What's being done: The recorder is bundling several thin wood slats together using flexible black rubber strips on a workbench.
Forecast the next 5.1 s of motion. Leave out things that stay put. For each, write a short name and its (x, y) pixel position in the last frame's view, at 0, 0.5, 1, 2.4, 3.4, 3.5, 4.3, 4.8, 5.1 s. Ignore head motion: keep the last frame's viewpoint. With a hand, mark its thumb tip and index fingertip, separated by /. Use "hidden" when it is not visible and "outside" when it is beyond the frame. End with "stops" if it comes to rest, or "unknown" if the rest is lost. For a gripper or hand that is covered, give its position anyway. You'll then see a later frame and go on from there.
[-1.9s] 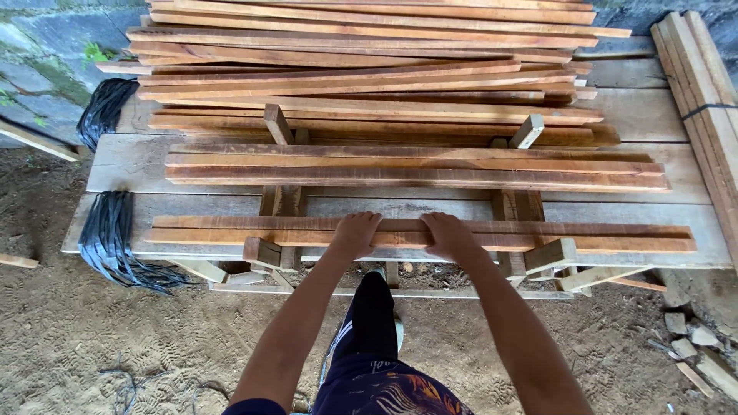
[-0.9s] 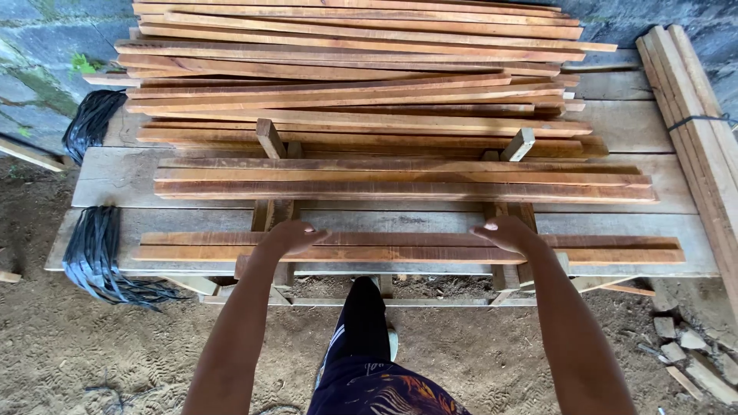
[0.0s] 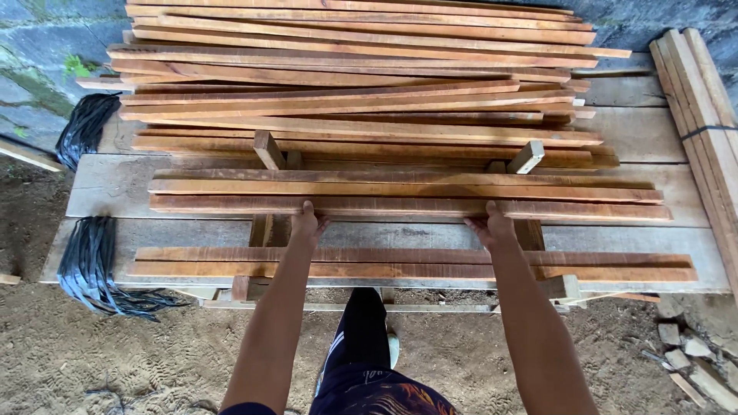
dark reddish-brown wood slat: (409, 206) (411, 214) (413, 221) (424, 250) stops
left hand: (306, 203)/(306, 209) (323, 221)/(309, 198) (315, 229)/(315, 214) (344, 245)/(340, 246) (321, 233)/(317, 236) (319, 234)/(314, 232) (335, 247)/(321, 239) (334, 295)/(322, 234) (318, 287)/(320, 235)
right hand: (493, 199)/(491, 207) (472, 214)/(489, 198) (460, 235)/(464, 217) (455, 245)/(462, 248) (489, 233)/(498, 238) (489, 233)/(496, 243) (487, 233)/(497, 238) (453, 275)/(474, 234) (469, 291)/(478, 234)

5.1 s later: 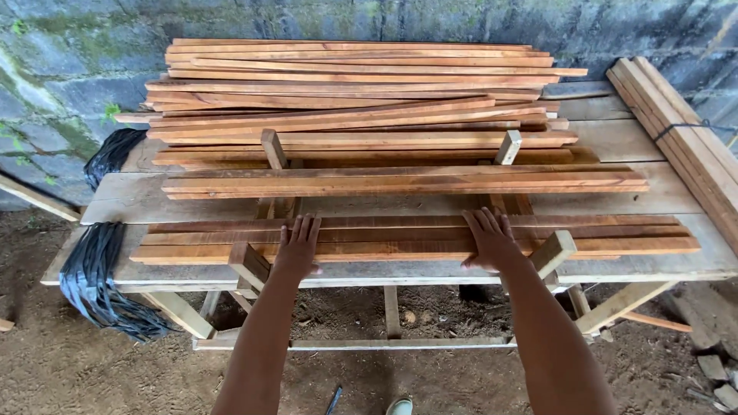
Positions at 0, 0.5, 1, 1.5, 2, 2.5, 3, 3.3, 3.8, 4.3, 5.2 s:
orange wood slat: (406, 186) (406, 186) (406, 186) (406, 186) (406, 186) (406, 186) (406, 186) (390, 187) (406, 192) (402, 195) (409, 216)
left hand: (315, 270)/(317, 217) (309, 267)/(317, 219) (337, 220)/(325, 219) (344, 225)/(331, 224) (356, 211)/(344, 231) (356, 212)/(345, 233) (355, 201)/(351, 216) (325, 186)/(321, 205) (328, 188)/(325, 204) (325, 190)/(322, 193) (326, 220)/(323, 222)
right hand: (460, 266)/(463, 210) (464, 270)/(462, 212) (446, 220)/(462, 212) (445, 217)/(460, 223) (425, 214)/(441, 229) (377, 206)/(394, 227) (397, 192)/(396, 202) (456, 180)/(455, 201) (462, 188)/(463, 202) (452, 189)/(458, 190) (455, 214)/(463, 220)

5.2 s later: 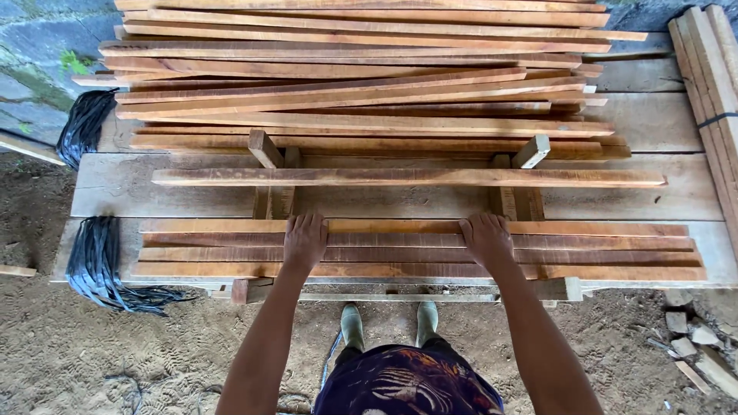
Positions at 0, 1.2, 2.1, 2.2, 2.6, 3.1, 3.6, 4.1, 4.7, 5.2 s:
mottled brown wood slat: (408, 178) (408, 178) (404, 172) (402, 168) (400, 171) (401, 176) (401, 192) (408, 204) (402, 212) (403, 209)
left hand: (324, 223)/(321, 223) (309, 217)/(303, 227) (320, 189)/(314, 185) (324, 186)/(320, 164) (327, 187)/(321, 175) (325, 191)/(321, 178) (338, 190)/(322, 195) (333, 204)/(323, 205) (385, 218)/(375, 215) (321, 208)/(316, 211)
right hand: (463, 222)/(471, 225) (485, 217)/(493, 226) (468, 188)/(479, 178) (463, 183)/(465, 157) (455, 184)/(456, 165) (454, 189)/(456, 170) (451, 186)/(454, 190) (460, 200)/(469, 209) (393, 217)/(405, 210) (453, 210)/(460, 207)

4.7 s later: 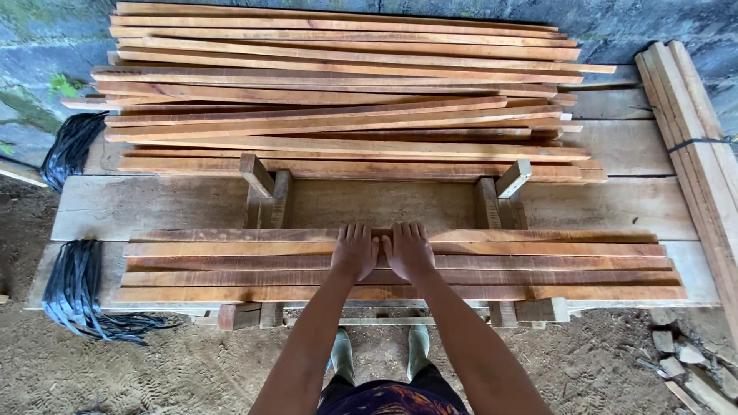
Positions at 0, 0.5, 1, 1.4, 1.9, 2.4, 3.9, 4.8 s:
left hand: (377, 241)/(367, 237) (314, 231)/(309, 234) (302, 226)/(298, 231) (303, 226)/(299, 230) (302, 222)/(299, 226) (308, 222)/(301, 226) (147, 227)/(149, 211) (140, 241)/(144, 225)
right hand: (385, 239)/(396, 232) (443, 232)/(450, 229) (448, 230)/(456, 227) (449, 230)/(456, 228) (448, 228)/(457, 227) (447, 226)/(456, 225) (274, 245)/(299, 223) (268, 240)/(290, 219)

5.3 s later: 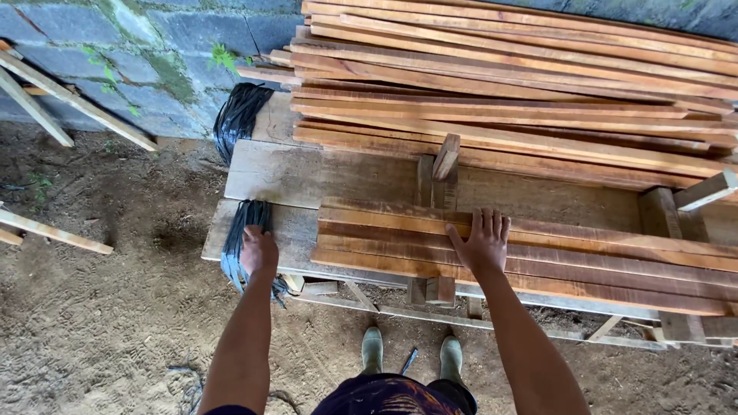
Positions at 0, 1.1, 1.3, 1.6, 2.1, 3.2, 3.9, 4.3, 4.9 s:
black rubber strip: hidden (250, 229) (252, 227) (303, 160) (475, 198) (559, 238) (573, 249) (587, 251) (595, 252)
left hand: (268, 235)/(259, 234) (251, 222)/(251, 223) (246, 209)/(250, 210) (296, 184)/(297, 184) (453, 218)/(458, 210) (487, 215)/(488, 211) (510, 226)/(513, 223) (525, 221)/(524, 228) (489, 235)/(489, 233)
right hand: (450, 230)/(477, 213) (450, 230)/(477, 215) (450, 231)/(477, 215) (449, 232)/(477, 214) (469, 243)/(464, 234) (614, 247)/(626, 215) (554, 224)/(553, 221) (529, 236)/(527, 225) (542, 215)/(538, 213)

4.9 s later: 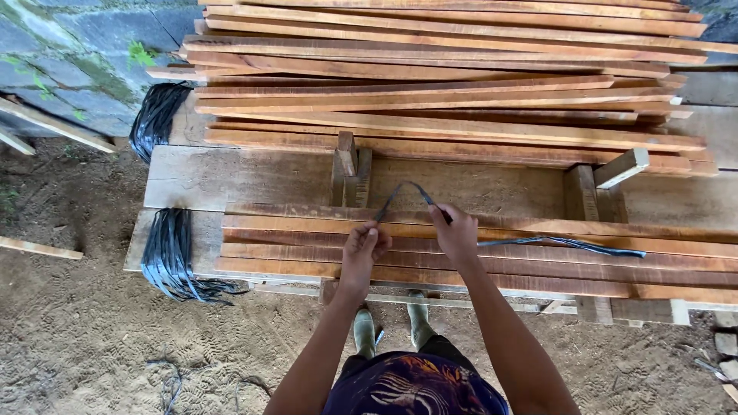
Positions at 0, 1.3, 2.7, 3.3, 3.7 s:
black rubber strip: (480, 243) (447, 203) (394, 264) (398, 253) (394, 236)
left hand: (375, 232)/(380, 229) (382, 274)/(376, 273) (379, 320)/(390, 315) (374, 315)/(390, 295) (385, 249)/(385, 257)
right hand: (431, 207)/(429, 205) (392, 196)/(386, 187) (391, 276)/(386, 268) (395, 254)/(394, 240) (398, 232)/(391, 232)

